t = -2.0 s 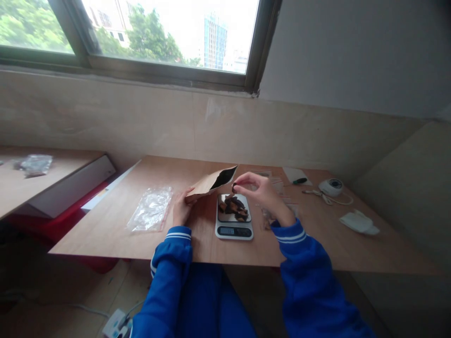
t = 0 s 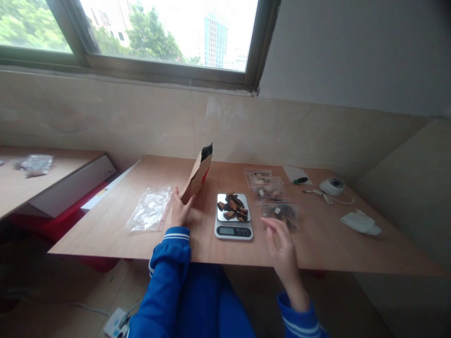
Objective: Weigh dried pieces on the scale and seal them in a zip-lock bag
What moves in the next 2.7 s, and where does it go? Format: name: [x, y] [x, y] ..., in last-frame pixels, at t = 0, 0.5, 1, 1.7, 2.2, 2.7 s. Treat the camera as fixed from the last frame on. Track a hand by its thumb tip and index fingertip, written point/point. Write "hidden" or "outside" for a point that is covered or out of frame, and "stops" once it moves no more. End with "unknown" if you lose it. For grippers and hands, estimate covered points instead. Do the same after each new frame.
clear zip-lock bag: [149, 208] [152, 207] [233, 216] [203, 230] [195, 222] [199, 221]
left hand: [192, 196]/[178, 187] [162, 211]/[163, 210] [235, 254]/[238, 233] [181, 226]/[182, 222] [188, 223]/[187, 225] [191, 221]/[192, 221]
right hand: [269, 229]/[262, 221] [275, 244]/[268, 238] [243, 232]/[237, 229] [231, 227]/[230, 229] [219, 215]/[222, 194] [229, 203]/[227, 200]

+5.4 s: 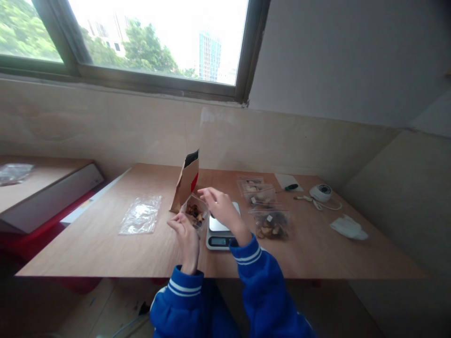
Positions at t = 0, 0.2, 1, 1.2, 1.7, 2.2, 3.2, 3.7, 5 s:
clear zip-lock bag: hidden [190, 215] [203, 215] [209, 223] [216, 230] [226, 237] [233, 243] [229, 249] [236, 258]
bunch of dark brown dried pieces: hidden [192, 216] [206, 217] [209, 227] [217, 237] [226, 245] [234, 249] [231, 256] [238, 266]
right hand: [206, 190]/[198, 193] [215, 208]/[211, 204] [222, 198]/[214, 193] [220, 206]/[216, 199] [237, 212]/[236, 215] [258, 230]/[251, 227] [262, 235]/[256, 234] [258, 246]/[254, 243] [261, 246]/[257, 247]

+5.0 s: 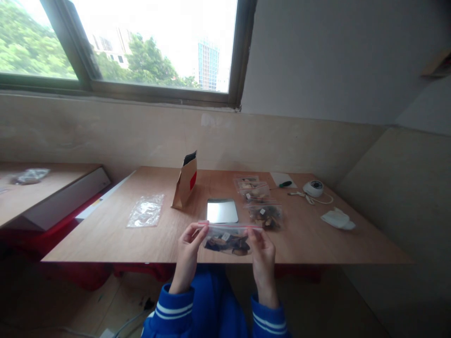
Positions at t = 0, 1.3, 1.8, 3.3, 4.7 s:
clear zip-lock bag: [228, 239] [224, 244] [227, 245] [223, 244] [264, 228]
bunch of dark brown dried pieces: [228, 244] [224, 250] [227, 250] [223, 249] [264, 232]
left hand: [207, 228]/[208, 229] [209, 233]/[211, 231] [213, 233]/[213, 233] [218, 236]/[220, 236] [186, 223]/[200, 224]
right hand: [249, 230]/[246, 231] [240, 238]/[236, 234] [242, 234]/[241, 234] [231, 236]/[227, 232] [272, 217]/[275, 212]

